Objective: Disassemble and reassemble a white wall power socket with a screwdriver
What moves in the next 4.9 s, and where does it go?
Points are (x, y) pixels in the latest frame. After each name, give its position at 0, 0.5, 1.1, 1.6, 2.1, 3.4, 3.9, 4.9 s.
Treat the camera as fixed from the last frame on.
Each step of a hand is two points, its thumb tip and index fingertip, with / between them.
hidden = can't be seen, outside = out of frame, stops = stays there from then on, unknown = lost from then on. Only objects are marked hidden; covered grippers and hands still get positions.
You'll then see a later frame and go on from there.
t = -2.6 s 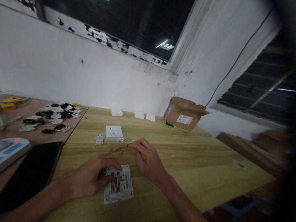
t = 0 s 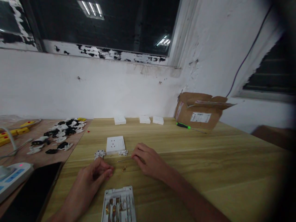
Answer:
small brass terminal piece: (113, 168) (117, 162) hidden hidden (122, 163) (119, 165) (120, 165) (122, 164)
left hand: (113, 170)/(110, 173) (110, 164)/(106, 166) (117, 154)/(111, 155) (114, 160)/(110, 162) (115, 168)/(116, 165) (116, 166)/(119, 161) stops
right hand: (135, 157)/(133, 159) (128, 160)/(126, 158) (115, 168)/(116, 166) (117, 166)/(116, 168) (126, 157)/(126, 157) (120, 164)/(115, 165) (120, 166)/(113, 167) (120, 165)/(117, 168)

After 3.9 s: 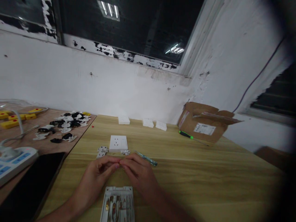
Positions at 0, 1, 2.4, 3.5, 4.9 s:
small brass terminal piece: (120, 164) (121, 164) (123, 170) (120, 173) (122, 176)
left hand: (121, 164)/(123, 162) (121, 165)/(122, 160) (120, 173)/(123, 171) (120, 173)/(118, 174) (121, 176)/(120, 167)
right hand: (124, 165)/(117, 165) (124, 165)/(121, 167) (124, 162)/(126, 180) (127, 172)/(121, 176) (125, 178)/(122, 179)

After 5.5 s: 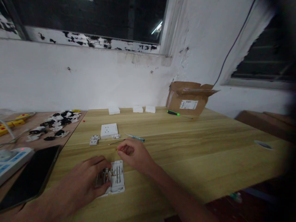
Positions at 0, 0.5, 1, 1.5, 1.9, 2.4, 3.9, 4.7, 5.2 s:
small brass terminal piece: (117, 150) (115, 158) (114, 158) (114, 161) (113, 162) (113, 165) hidden hidden hidden
left hand: (108, 181)/(113, 170) (107, 180)/(110, 170) (107, 180)/(110, 169) (107, 177)/(111, 164) (108, 173)/(112, 161) (107, 174)/(112, 162) (107, 180)/(109, 168) (105, 180)/(107, 170) (104, 183)/(106, 170)
right hand: (120, 153)/(117, 152) (116, 162)/(116, 159) (115, 160)/(113, 158) (113, 165)/(112, 161) (113, 164)/(112, 160) (113, 163)/(113, 162) (123, 144)/(122, 149) (112, 169)/(111, 170) (112, 167)/(112, 167)

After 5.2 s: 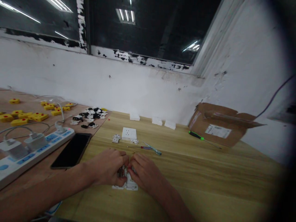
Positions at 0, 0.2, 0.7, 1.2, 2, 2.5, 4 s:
white socket base with brass contacts: (125, 177) (125, 178) (124, 179) (125, 178) (128, 175) (129, 171) (127, 171)
left hand: (123, 179)/(125, 168) (123, 179)/(125, 167) (124, 180)/(124, 168) (124, 181)/(127, 167) (119, 181)/(131, 160) (127, 186)/(133, 159) (128, 185)/(130, 163)
right hand: (130, 168)/(130, 168) (129, 169)/(129, 169) (128, 169)/(127, 170) (134, 170)/(129, 172) (138, 156)/(139, 154) (137, 159)/(136, 159) (132, 165)/(129, 163)

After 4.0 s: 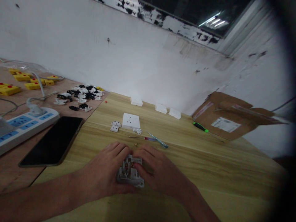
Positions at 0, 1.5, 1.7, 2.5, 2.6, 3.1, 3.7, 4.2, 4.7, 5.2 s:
right hand: (137, 165)/(133, 162) (137, 163)/(134, 163) (134, 165)/(135, 167) (135, 165)/(136, 166) (133, 165)/(137, 165) (135, 163)/(134, 164) (135, 162)/(136, 162) (134, 164)/(138, 167) (135, 163)/(133, 164) (134, 161)/(138, 165)

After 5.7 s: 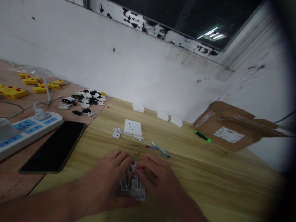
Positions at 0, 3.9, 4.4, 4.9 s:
white socket base with brass contacts: (131, 182) (135, 177) stops

